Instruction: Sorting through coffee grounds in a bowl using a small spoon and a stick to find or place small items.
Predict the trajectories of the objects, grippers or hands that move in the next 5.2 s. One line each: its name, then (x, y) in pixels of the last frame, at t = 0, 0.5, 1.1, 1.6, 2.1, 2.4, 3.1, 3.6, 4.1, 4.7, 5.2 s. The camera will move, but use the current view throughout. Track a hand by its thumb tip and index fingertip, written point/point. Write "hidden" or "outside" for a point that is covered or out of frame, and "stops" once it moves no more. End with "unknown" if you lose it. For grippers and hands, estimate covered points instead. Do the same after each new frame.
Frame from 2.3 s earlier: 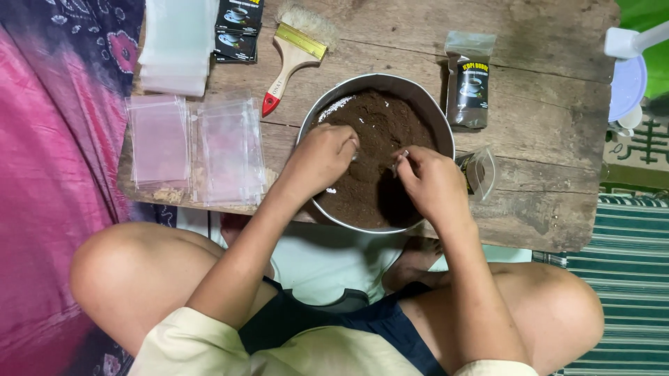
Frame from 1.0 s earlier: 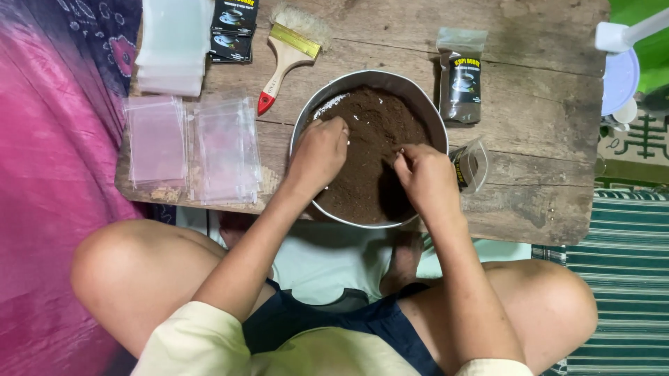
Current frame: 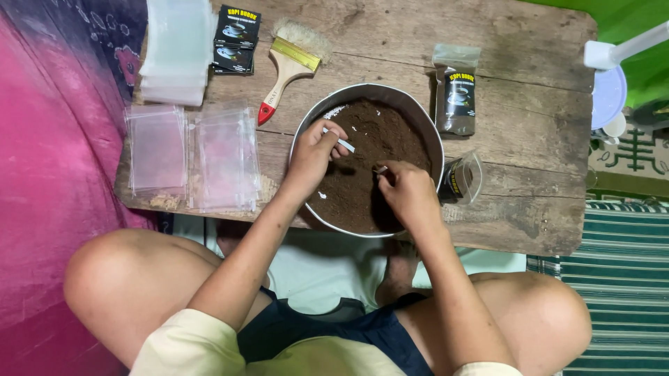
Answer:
small white plastic spoon: (344, 144) (343, 142) (375, 134) (414, 145) (450, 160) (471, 162) (381, 125) (377, 126) (373, 127) (365, 129) hidden
open clear coffee pouch with black label: (462, 178) (462, 178) (462, 178) (462, 176) (464, 175) (464, 176) (453, 174) (457, 175) (449, 173) (451, 176) (464, 178)
left hand: (335, 134)/(346, 139) (333, 132)/(344, 137) (364, 122)/(374, 125) (406, 132)/(415, 135) (449, 154)/(455, 156) (463, 158)/(469, 162) (369, 116)/(381, 119) (365, 118)/(378, 120) (362, 119)/(374, 122) (354, 122)/(365, 122) (355, 160)/(357, 162)
right hand: (383, 180)/(381, 167) (386, 180)/(395, 140) (436, 211)/(487, 145) (428, 184)/(457, 144) (426, 183)/(459, 144) (423, 195)/(475, 139) (425, 180)/(451, 143) (430, 180)/(461, 140) (423, 185)/(457, 139) (421, 196)/(455, 142) (482, 176)/(513, 144)

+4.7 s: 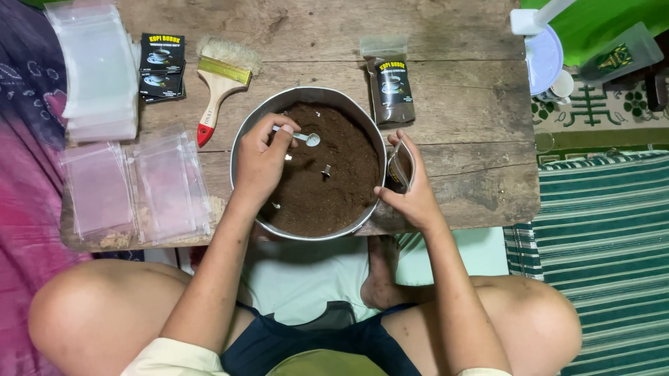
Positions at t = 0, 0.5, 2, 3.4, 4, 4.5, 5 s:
small white plastic spoon: (300, 137) hidden hidden hidden (317, 184) (314, 186) (299, 160)
small white plastic spoon: (327, 171) (327, 171) hidden (336, 171) (340, 167) (343, 174) (335, 171)
left hand: (288, 131)/(299, 130) (299, 169)/(304, 170) (291, 133)/(298, 132) (296, 163)/(300, 164) (314, 176)/(319, 182) (311, 177)/(317, 183) (291, 150)/(301, 151)
right hand: (376, 192)/(399, 132) (416, 166)/(437, 129) (328, 136)/(322, 126) (337, 176)/(334, 170) (341, 170)/(335, 163) (342, 182)/(341, 180) (340, 175)/(333, 168)

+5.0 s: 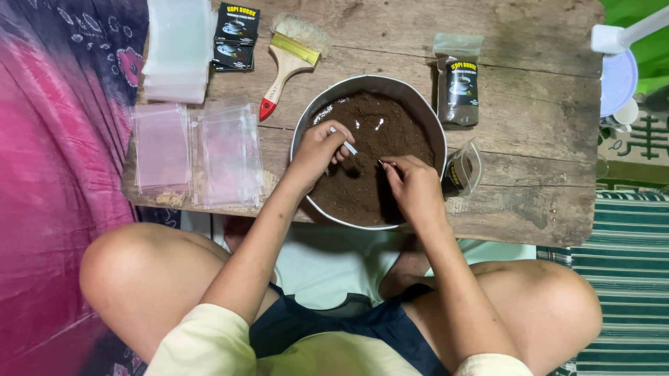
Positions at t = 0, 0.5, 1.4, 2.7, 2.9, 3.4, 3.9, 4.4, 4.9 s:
small white plastic spoon: (348, 147) (350, 144) (350, 142) (337, 132) (338, 132) (336, 131) (336, 130) (337, 132) (340, 135)
small white plastic spoon: (382, 163) (392, 166) (392, 172) (378, 181) (375, 183) (376, 190) (384, 199) stops
left hand: (343, 137)/(352, 140) (344, 134)/(352, 137) (345, 132)/(353, 135) (331, 122)/(340, 125) (333, 122)/(341, 125) (330, 122)/(339, 125) (330, 123)/(338, 125) (331, 124)/(340, 126) (334, 128)/(343, 131)
right hand: (388, 168)/(381, 160) (393, 170)/(397, 147) (408, 187)/(416, 181) (379, 175)/(377, 171) (380, 188)/(375, 184) (385, 201)/(380, 194) (394, 213)/(385, 207) (402, 213)/(384, 201) (452, 187)/(506, 147)

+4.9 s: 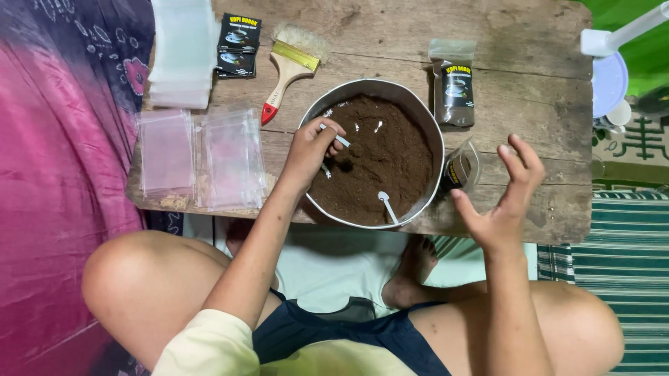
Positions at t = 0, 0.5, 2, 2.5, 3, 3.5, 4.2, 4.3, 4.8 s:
small white plastic spoon: (340, 139) (353, 141) (390, 125) (378, 129) (373, 131) (359, 135) (355, 171) (355, 176) (352, 196)
small white plastic spoon: (388, 207) (388, 207) (388, 207) (388, 207) (388, 207) (388, 207) (385, 194) (386, 193) (371, 184)
left hand: (334, 133)/(343, 135) (349, 133)/(357, 136) (376, 113)/(385, 118) (366, 119)/(376, 123) (364, 121)/(375, 124) (355, 130)/(364, 133) (348, 152)/(343, 156) (347, 152)/(342, 157) (355, 185)/(355, 193)
right hand: (451, 186)/(502, 146) (425, 172)/(462, 129) (438, 169)/(469, 138) (437, 167)/(474, 129) (423, 172)/(466, 122) (485, 151)/(512, 105) (392, 216)/(400, 187) (402, 206)/(401, 181) (375, 193)/(375, 193)

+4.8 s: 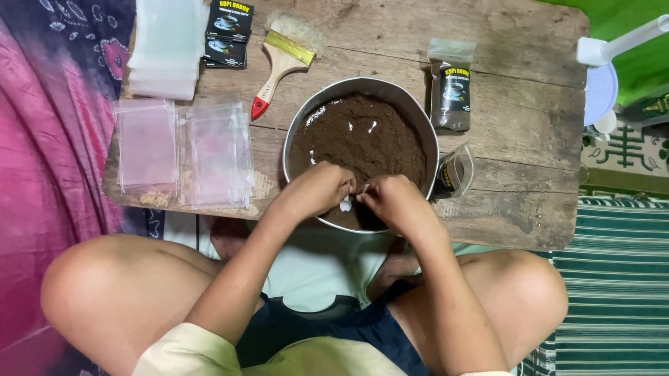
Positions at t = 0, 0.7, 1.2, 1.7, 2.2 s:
small white plastic spoon: (345, 202) (349, 203) (353, 204) (345, 181) hidden
small white plastic spoon: (365, 189) (360, 150) (382, 184) (387, 163) (382, 143)
left hand: (348, 190)/(347, 197) (348, 149)/(348, 149) (351, 197)/(355, 205) (345, 169)/(349, 175) (339, 136)/(341, 135)
right hand: (368, 198)/(367, 198) (362, 156)/(360, 146) (382, 192)/(382, 195) (381, 171)/(387, 175) (385, 145)/(382, 138)

